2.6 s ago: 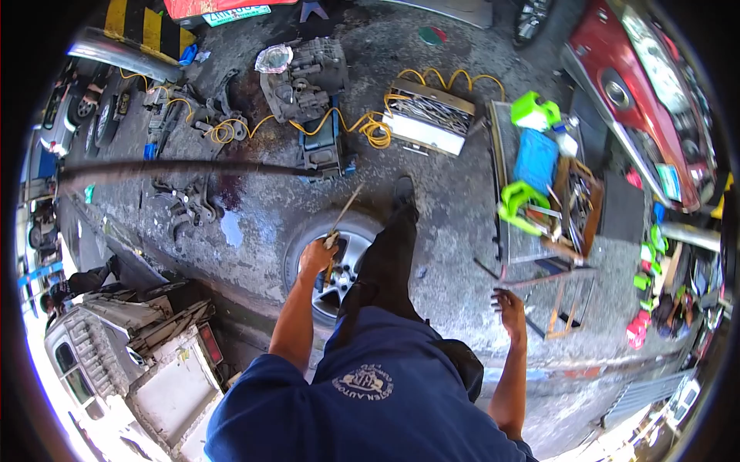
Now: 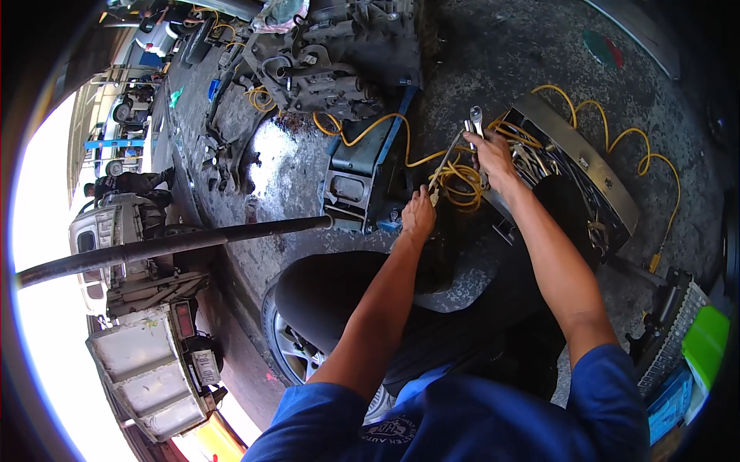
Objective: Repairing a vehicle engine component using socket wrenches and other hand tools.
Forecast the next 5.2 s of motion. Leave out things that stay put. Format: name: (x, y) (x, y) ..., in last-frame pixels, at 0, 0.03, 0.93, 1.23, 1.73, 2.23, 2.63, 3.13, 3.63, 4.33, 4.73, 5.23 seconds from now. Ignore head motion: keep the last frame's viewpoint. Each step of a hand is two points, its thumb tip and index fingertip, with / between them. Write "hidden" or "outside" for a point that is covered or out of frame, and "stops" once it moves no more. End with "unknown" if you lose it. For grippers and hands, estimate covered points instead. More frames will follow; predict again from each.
ratchet wrench: (480, 144) (479, 142) (468, 137) (479, 129) (486, 113) (488, 98) (481, 87) (462, 94) (331, 9) (319, 18) (314, 14) (322, 18)
long yellow-handled screwdriver: (439, 171) (438, 169) hidden hidden hidden hidden hidden (416, 178) stops
deep metal socket: (468, 127) (466, 125) (431, 95) (437, 99) (441, 92) (410, 73) (436, 65) (416, 64) (304, 28) (301, 34) (299, 37) (305, 38)
left hand: (432, 200)/(424, 191) (429, 201)/(423, 192) (418, 81)/(417, 90) (425, 85)/(426, 91) (426, 81)/(444, 108) (432, 70)/(418, 73) (441, 67)/(434, 67) (429, 39)/(407, 54) (255, 72)/(257, 76) (304, 63)/(295, 60) (301, 65)/(294, 60) (304, 58)/(299, 56)
right hand: (467, 132)/(468, 138) (466, 133)/(467, 138) (460, 126)/(460, 102) (471, 114)/(472, 92) (479, 102)/(477, 78) (480, 89)/(484, 64) (473, 82)/(472, 50) (455, 91)/(450, 56) (335, 12)/(340, 1) (318, 25)/(318, 15) (319, 16)/(315, 11) (339, 18)/(324, 12)

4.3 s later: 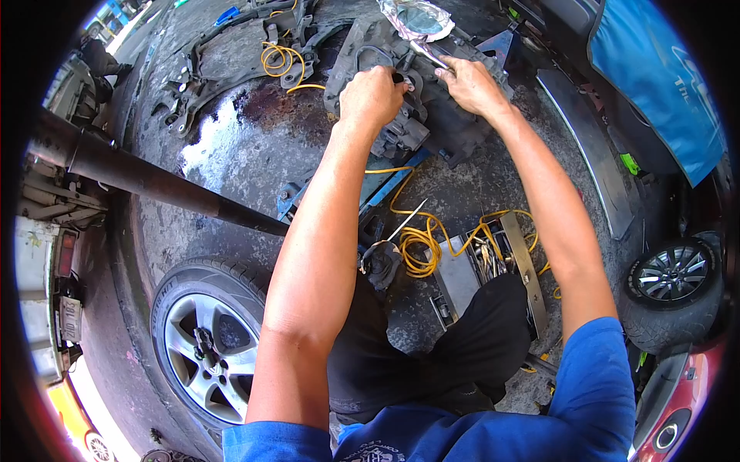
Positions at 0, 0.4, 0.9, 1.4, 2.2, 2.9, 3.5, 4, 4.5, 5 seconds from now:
ratchet wrench: (442, 62) (439, 54) (439, 62) (428, 54) (445, 77) (417, 230) (407, 165) (408, 157) stops
deep metal socket: (416, 59) (407, 58) (409, 62) (404, 62) (394, 64) hidden hidden hidden hidden hidden
left hand: (405, 88)/(393, 75) (399, 86)/(391, 74) (410, 84)/(399, 75) (405, 87)/(392, 77) (390, 81)/(360, 91) (397, 75)/(381, 63) (383, 72)/(373, 63) stops
right hand: (439, 69)/(440, 58) (445, 61)/(440, 51) (452, 76)/(445, 59) (433, 60)/(422, 44) (413, 58)/(407, 52) (416, 193)/(414, 198) (420, 139)/(416, 143) (403, 130)/(398, 138) (411, 130)/(405, 135) (402, 163)/(409, 150)

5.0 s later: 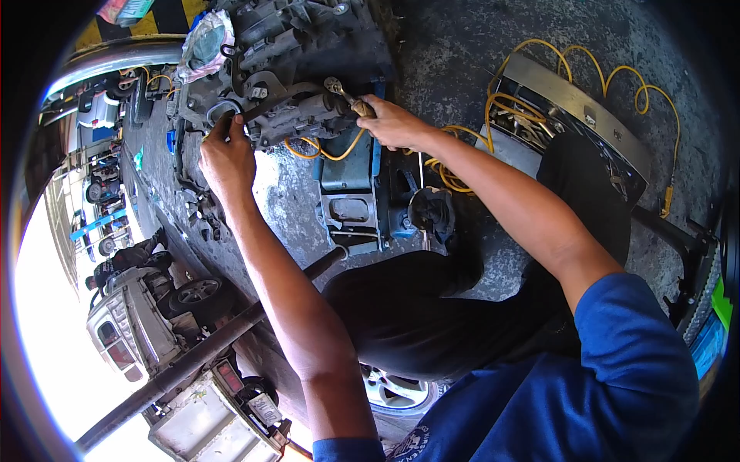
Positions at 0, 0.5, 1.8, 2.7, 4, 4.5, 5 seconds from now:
ratchet wrench: (358, 107) (359, 102) (356, 95) (356, 96) (360, 104) (339, 177) (272, 158)
deep metal socket: hidden hidden hidden hidden (339, 96) (373, 135) (362, 87)
left hand: (238, 116)/(233, 114) (244, 109)/(236, 109) (241, 108)/(228, 107) (359, 97)/(371, 81) (318, 110)/(322, 122) (362, 129)/(367, 151) (289, 132)/(294, 163)
right hand: (355, 126)/(356, 103) (372, 117)/(375, 106) (363, 102)/(370, 98) (368, 107)/(377, 106) (358, 122)/(369, 111) (373, 135)/(366, 117) (359, 95)/(361, 83)

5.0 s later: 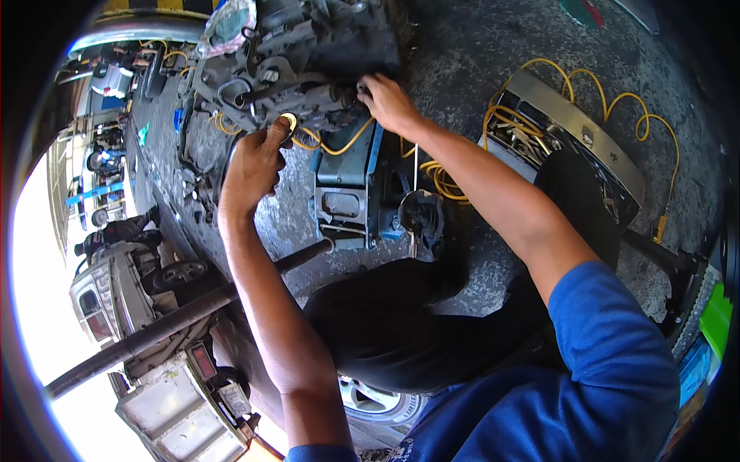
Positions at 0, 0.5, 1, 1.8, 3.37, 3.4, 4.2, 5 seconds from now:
ratchet wrench: (268, 143) (265, 168) (253, 175) (254, 172) (259, 170) stops
left hand: (287, 119)/(289, 151) (278, 140)/(278, 170) (268, 148)/(271, 179) (269, 148)/(272, 180) (271, 149)/(275, 181) (273, 147)/(276, 179) stops
right hand: (360, 96)/(363, 86) (356, 80)/(347, 71) (345, 79)/(341, 78) (348, 80)/(343, 78) (347, 78)/(336, 75) (349, 78)/(337, 76) (340, 79)/(332, 76) (343, 81)/(337, 80)

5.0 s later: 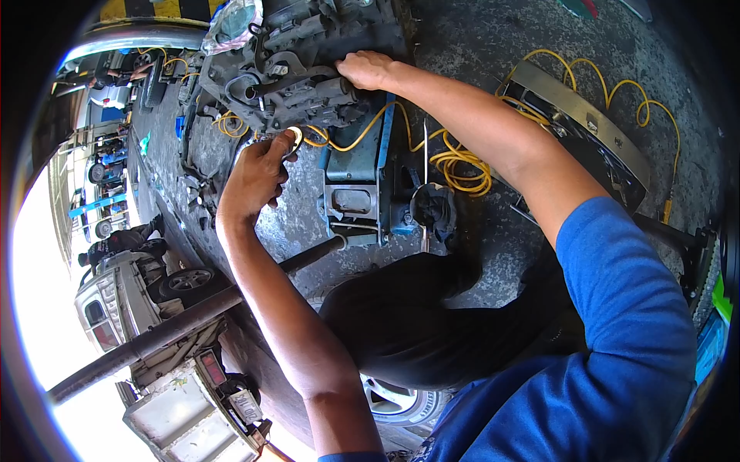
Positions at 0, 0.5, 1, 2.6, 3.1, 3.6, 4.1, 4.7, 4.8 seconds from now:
ratchet wrench: (274, 155) (274, 152) (301, 158) (287, 155) (288, 148) stops
left hand: (291, 130)/(293, 165) (296, 127)/(294, 159) (313, 129)/(305, 153) (305, 127)/(302, 145) (308, 122)/(305, 154) stops
right hand: (352, 75)/(346, 74) (354, 74)/(347, 73) (368, 76)/(361, 74) (355, 76)/(349, 74) (354, 78)/(350, 76) (355, 77)/(351, 77) (352, 76)/(341, 70) stops

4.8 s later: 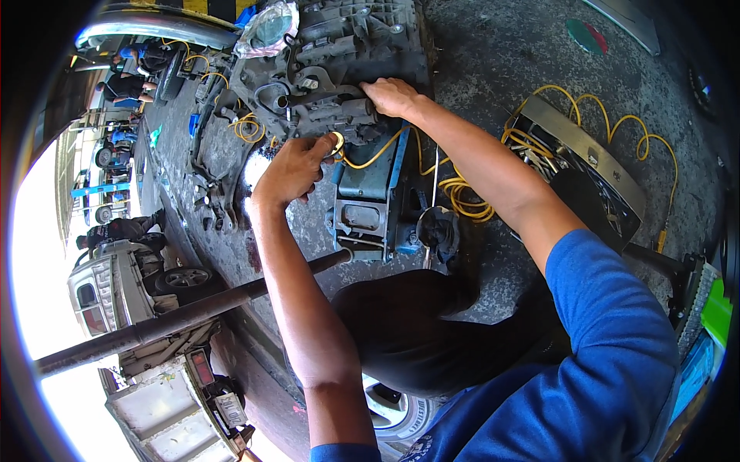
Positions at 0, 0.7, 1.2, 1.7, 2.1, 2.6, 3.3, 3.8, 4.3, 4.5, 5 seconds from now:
ratchet wrench: (312, 156) (313, 158) (315, 154) (315, 156) (320, 152) (316, 149) (317, 150) (334, 163) (340, 165) (330, 166) (321, 171)
left hand: (336, 133)/(325, 166) (338, 135)/(325, 167) (340, 133)/(327, 165) (338, 135)/(325, 168) (343, 131)/(328, 164) (342, 129)/(328, 159) (342, 128)/(327, 161) (354, 148)/(356, 153) (367, 149)/(347, 167) (357, 150)/(341, 168) (347, 148)/(333, 173)
right hand: (373, 96)/(367, 92) (375, 97)/(371, 92) (384, 100)/(370, 84) (383, 108)/(368, 90) (382, 106)/(372, 88) (378, 94)/(370, 91) stops

